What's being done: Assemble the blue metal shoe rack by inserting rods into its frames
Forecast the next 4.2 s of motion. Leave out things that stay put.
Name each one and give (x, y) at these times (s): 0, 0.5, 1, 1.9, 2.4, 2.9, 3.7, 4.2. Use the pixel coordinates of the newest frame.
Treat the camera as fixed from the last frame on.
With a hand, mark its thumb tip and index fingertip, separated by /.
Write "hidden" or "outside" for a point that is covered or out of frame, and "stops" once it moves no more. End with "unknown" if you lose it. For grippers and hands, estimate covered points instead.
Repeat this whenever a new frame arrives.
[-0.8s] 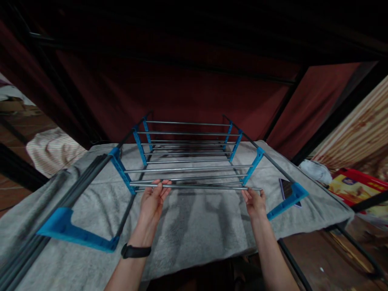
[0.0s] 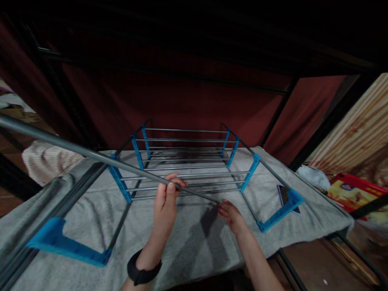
gray metal rod: (161, 180) (201, 169) (191, 189) (193, 179) (191, 175) (186, 168) (192, 169) (192, 171)
left hand: (172, 185)/(176, 177) (190, 200)/(197, 184) (189, 193)/(198, 183) (180, 188)/(181, 180) (177, 183)/(181, 175) (176, 174)/(183, 166) (182, 174)/(185, 171) (146, 185)/(142, 171)
right hand: (222, 204)/(224, 202) (226, 195)/(226, 192) (237, 182)/(235, 176) (242, 162)/(241, 163) (242, 162)/(242, 163) (243, 163)/(243, 163) (224, 164)/(224, 166) (226, 165)/(226, 168)

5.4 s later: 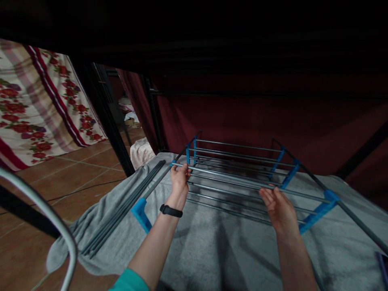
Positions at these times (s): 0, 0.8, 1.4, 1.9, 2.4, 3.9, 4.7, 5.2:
left hand: (187, 163)/(181, 165) (167, 163)/(165, 158) (172, 176)/(179, 165) (175, 165)/(178, 165) (176, 163)/(177, 166) (177, 163)/(177, 166) (179, 165)/(178, 165) (180, 162)/(179, 164)
right hand: (272, 188)/(270, 190) (180, 167)/(176, 164) (181, 172)/(176, 171) (179, 171)/(176, 172) (181, 173)/(183, 173) (316, 212)/(334, 200) (319, 204)/(325, 201) (314, 202)/(322, 199)

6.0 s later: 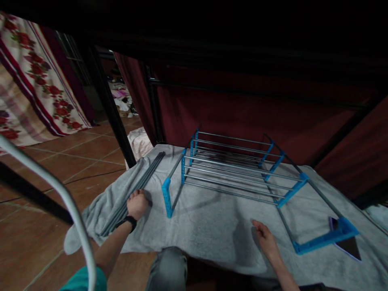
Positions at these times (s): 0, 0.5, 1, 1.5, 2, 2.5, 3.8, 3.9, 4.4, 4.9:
gray metal rod: hidden (143, 196) (187, 215) (225, 227) (235, 219) (236, 219) (238, 218) (236, 218) (232, 214) (230, 216)
left hand: (144, 198)/(145, 194) (141, 203)/(142, 202) (161, 250)/(162, 246) (212, 233)/(211, 232) (214, 219)/(217, 219) (216, 219)/(218, 218) (215, 219)/(219, 217) (213, 217)/(218, 216) (208, 213)/(214, 214) (208, 213)/(212, 213)
right hand: (256, 233)/(252, 225) (253, 238)/(247, 228) (253, 239)/(251, 232) (270, 229)/(268, 225) (270, 225)/(271, 224) (267, 239)/(264, 225) (264, 233)/(264, 221) (263, 231)/(264, 221) (263, 233)/(262, 219) (261, 232)/(261, 219)

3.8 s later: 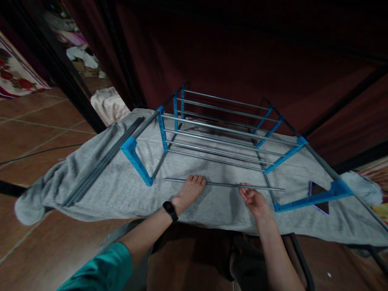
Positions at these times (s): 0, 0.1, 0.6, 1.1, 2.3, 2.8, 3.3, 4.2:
gray metal rod: (222, 184) (221, 184) (217, 181) (215, 182) (215, 179) stops
left hand: (199, 186)/(203, 184) (197, 185)/(202, 183) (192, 181)/(199, 181) (192, 181)/(196, 181) (194, 178)/(196, 178) stops

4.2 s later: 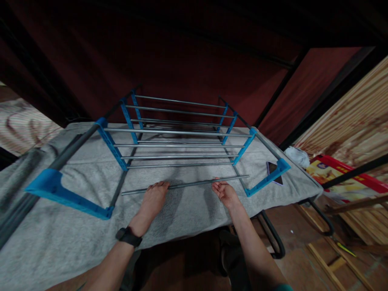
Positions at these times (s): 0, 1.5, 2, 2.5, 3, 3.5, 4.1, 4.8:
gray metal rod: (189, 184) (190, 186) (190, 192) (191, 195) (186, 195) (188, 195) (185, 200) (183, 204)
left hand: (164, 189)/(169, 189) (159, 193)/(166, 190) (162, 203)/(168, 200) (159, 207)/(165, 205) (157, 206)/(164, 203) (144, 208)/(151, 206) (137, 216)/(140, 211) (138, 214)/(142, 209)
right hand: (219, 192)/(218, 180) (229, 182)/(230, 179) (232, 184)/(232, 182) (230, 186)/(231, 183) (230, 185)/(231, 184) (232, 183)/(232, 184) (228, 186)/(230, 188) (229, 195)/(229, 194)

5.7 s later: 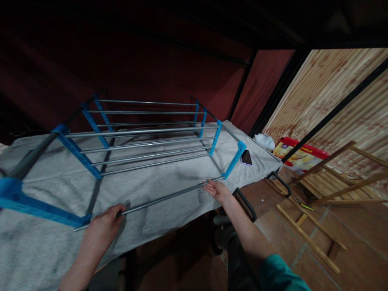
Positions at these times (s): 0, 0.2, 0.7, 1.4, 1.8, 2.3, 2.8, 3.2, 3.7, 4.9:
gray metal rod: (165, 198) (165, 199) (167, 198) (168, 198) (169, 199) (171, 198) (173, 198) (173, 197) (175, 196) (169, 196)
left hand: (121, 215)/(125, 211) (121, 216)/(124, 212) (120, 219)/(129, 213) (91, 228)/(89, 232) (96, 223)/(98, 221) (98, 220)/(98, 222) (100, 217)/(101, 224) (104, 216)/(103, 224) unknown
right hand: (208, 182)/(208, 181) (208, 182)/(208, 181) (204, 186)/(204, 185) (194, 189)/(195, 188) (194, 189)/(194, 188) (180, 195)/(179, 202) (160, 207)/(147, 204) (159, 206)/(148, 203) (159, 207)/(148, 204) (152, 206)/(145, 204)

